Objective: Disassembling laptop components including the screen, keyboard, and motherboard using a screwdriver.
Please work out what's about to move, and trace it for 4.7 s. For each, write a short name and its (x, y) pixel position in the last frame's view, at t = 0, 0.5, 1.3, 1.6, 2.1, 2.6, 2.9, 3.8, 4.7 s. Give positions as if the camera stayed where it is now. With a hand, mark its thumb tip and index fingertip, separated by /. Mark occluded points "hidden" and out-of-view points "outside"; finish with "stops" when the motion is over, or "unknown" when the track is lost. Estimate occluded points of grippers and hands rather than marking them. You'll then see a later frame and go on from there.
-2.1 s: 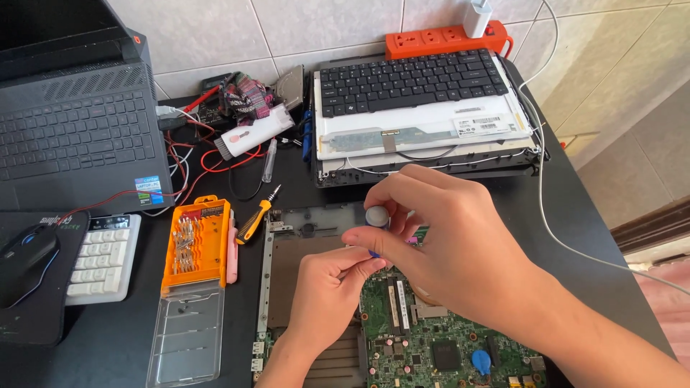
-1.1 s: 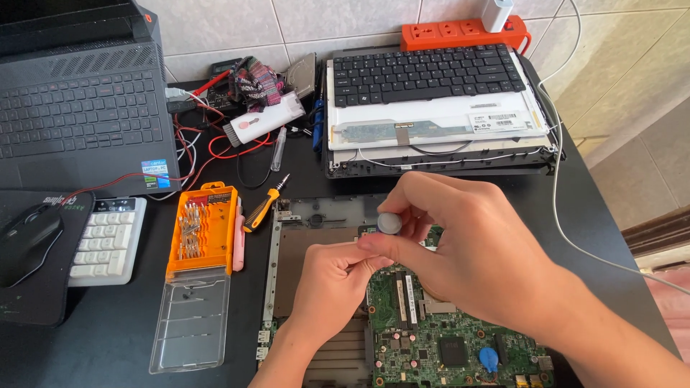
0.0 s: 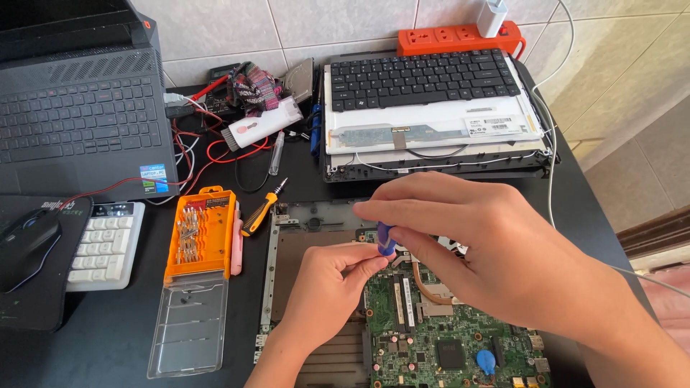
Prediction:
left hand: (383, 259)/(395, 252) (385, 258)/(396, 257) (393, 264)/(391, 266) (398, 266)/(359, 275) (394, 263)/(388, 268) (392, 260)/(392, 268) (390, 259)/(388, 271) (393, 263)/(391, 267) (398, 264)/(390, 261)
right hand: (404, 232)/(360, 211) (392, 235)/(361, 219) (390, 238)/(367, 226) (382, 251)/(364, 217) (383, 239)/(366, 213) (382, 244)/(362, 219) (381, 249)/(361, 209) (388, 241)/(364, 206) (391, 238)/(371, 200)

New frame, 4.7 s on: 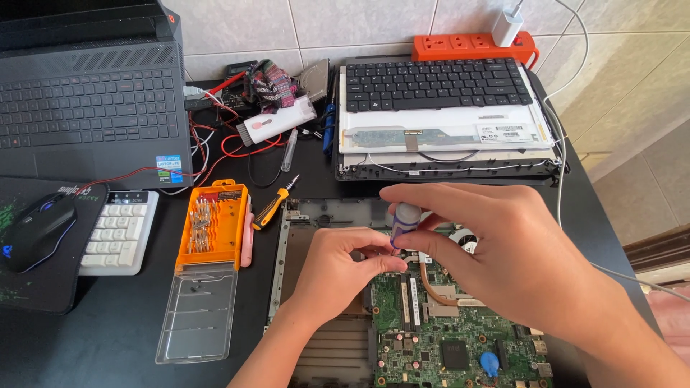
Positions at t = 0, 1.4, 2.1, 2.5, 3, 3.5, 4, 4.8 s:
blue and grey screwdriver: (402, 228) (445, 197) (400, 261) (400, 264) (391, 277) (386, 294) (391, 280) (380, 285)
left hand: (408, 263)/(400, 260) (376, 218)/(384, 204) (381, 299)/(392, 282) (383, 291)/(392, 301) (375, 290)/(381, 305) (374, 300)/(376, 320) (396, 308)/(377, 311) (381, 302)/(380, 316)
right hand: (407, 235)/(389, 197) (443, 208)/(439, 158) (379, 289)/(398, 248) (373, 297)/(411, 254) (361, 303)/(398, 274) (369, 310)/(379, 289) (381, 293)/(360, 263) (384, 296)/(351, 268)

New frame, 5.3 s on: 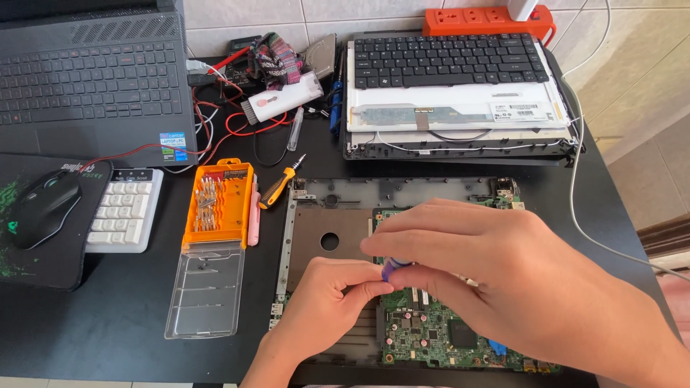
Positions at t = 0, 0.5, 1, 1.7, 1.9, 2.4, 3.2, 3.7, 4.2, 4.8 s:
blue and grey screwdriver: (391, 268) (392, 268) (394, 273) (391, 277) (388, 272) (389, 266) (411, 239) (450, 206) (421, 246) (393, 356)
left hand: (390, 281)/(393, 294) (390, 281)/(397, 290) (389, 282)/(395, 292) (388, 282)/(395, 287) (396, 285)/(392, 293) (388, 278)/(378, 297) (391, 273)/(396, 264) (371, 201)/(386, 185) (394, 258)/(409, 248) (393, 351)/(381, 376)
right hand: (404, 278)/(365, 247) (406, 276)/(367, 247) (408, 270)/(376, 271) (397, 288)/(363, 268) (405, 270)/(369, 265) (408, 273)/(368, 246) (432, 242)/(414, 218) (467, 202)/(457, 172) (408, 266)/(418, 228) outside/(384, 342)

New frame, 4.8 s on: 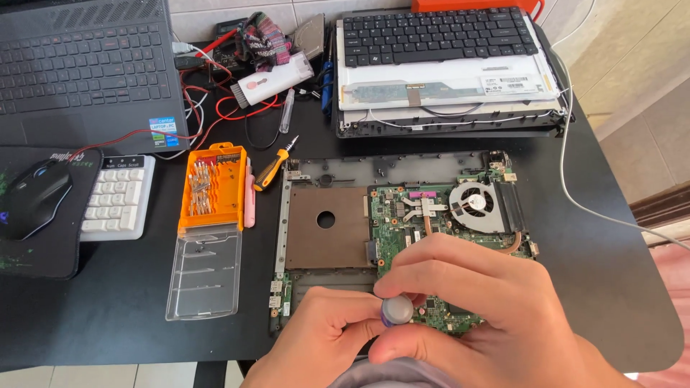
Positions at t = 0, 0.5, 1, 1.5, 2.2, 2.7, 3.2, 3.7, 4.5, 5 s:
blue and grey screwdriver: (394, 315) (397, 324) (397, 330) (399, 333) (397, 320) (400, 331) (400, 325) (402, 328) (396, 328) (398, 324)
left hand: (393, 315)/(383, 339) (388, 323)/(380, 347) (387, 323)/(380, 344) (378, 324)/(368, 349) (404, 326)/(384, 341) (393, 324)/(398, 339) (390, 324)/(370, 351) (400, 326)/(402, 338) (386, 321)/(380, 343) (392, 322)/(396, 332)
right hand: (374, 347)/(385, 295) (371, 362)/(388, 311) (389, 353)/(374, 334) (385, 358)/(366, 325) (397, 341)/(378, 307) (385, 370)/(370, 314) (384, 366)/(371, 313) (387, 386)/(372, 305) (384, 350)/(365, 321) (381, 374)/(366, 303)

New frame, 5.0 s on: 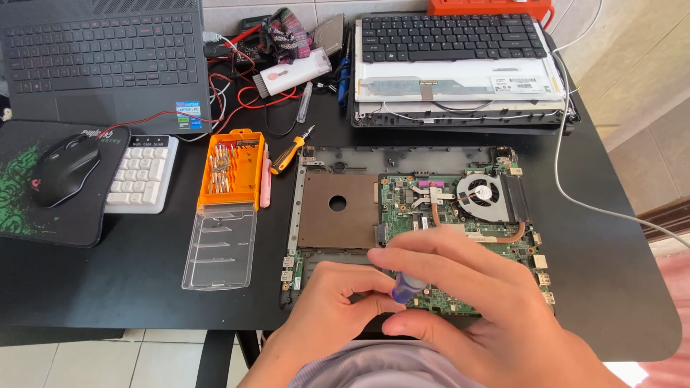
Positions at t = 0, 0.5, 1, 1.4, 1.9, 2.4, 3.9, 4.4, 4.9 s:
blue and grey screwdriver: (405, 289) (406, 293) (410, 282) (410, 275) (410, 274) (410, 278) (411, 279) (419, 269) (483, 219)
left hand: (399, 295)/(402, 303) (401, 297)/(401, 311) (396, 292)/(408, 301) (408, 297)/(402, 306) (408, 298)/(406, 306) (408, 295)/(404, 306) (407, 294)/(406, 304) (415, 295)/(412, 298) (416, 279)/(414, 239)
right hand: (390, 321)/(380, 256) (395, 322)/(378, 258) (394, 305)/(384, 220) (404, 283)/(383, 230) (408, 286)/(383, 228) (402, 290)/(384, 233) (405, 295)/(380, 244) (423, 274)/(390, 226) (505, 220)/(492, 146)

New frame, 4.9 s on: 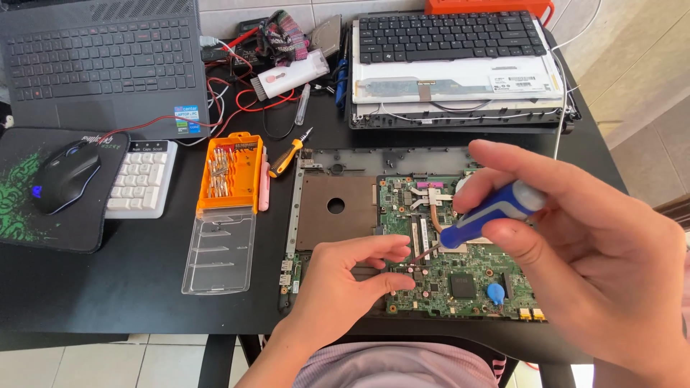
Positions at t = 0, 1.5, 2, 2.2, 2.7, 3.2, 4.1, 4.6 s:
blue and grey screwdriver: (474, 224) (530, 255) (548, 244) (547, 241) (556, 244) (552, 243) (542, 236) (549, 230)
left hand: (412, 283)/(410, 242) (491, 300)/(497, 295) (513, 272)/(520, 270) (514, 268)/(520, 270) (510, 268)/(525, 266) (506, 265)/(515, 271) (518, 262)/(515, 271) (514, 265)/(520, 262)
right hand: (496, 225)/(483, 150) (516, 271)/(537, 218) (541, 246)/(565, 210) (537, 242)/(560, 206) (527, 248)/(574, 224) (521, 226)/(569, 224) (576, 221)/(557, 196) (553, 230)/(583, 182)

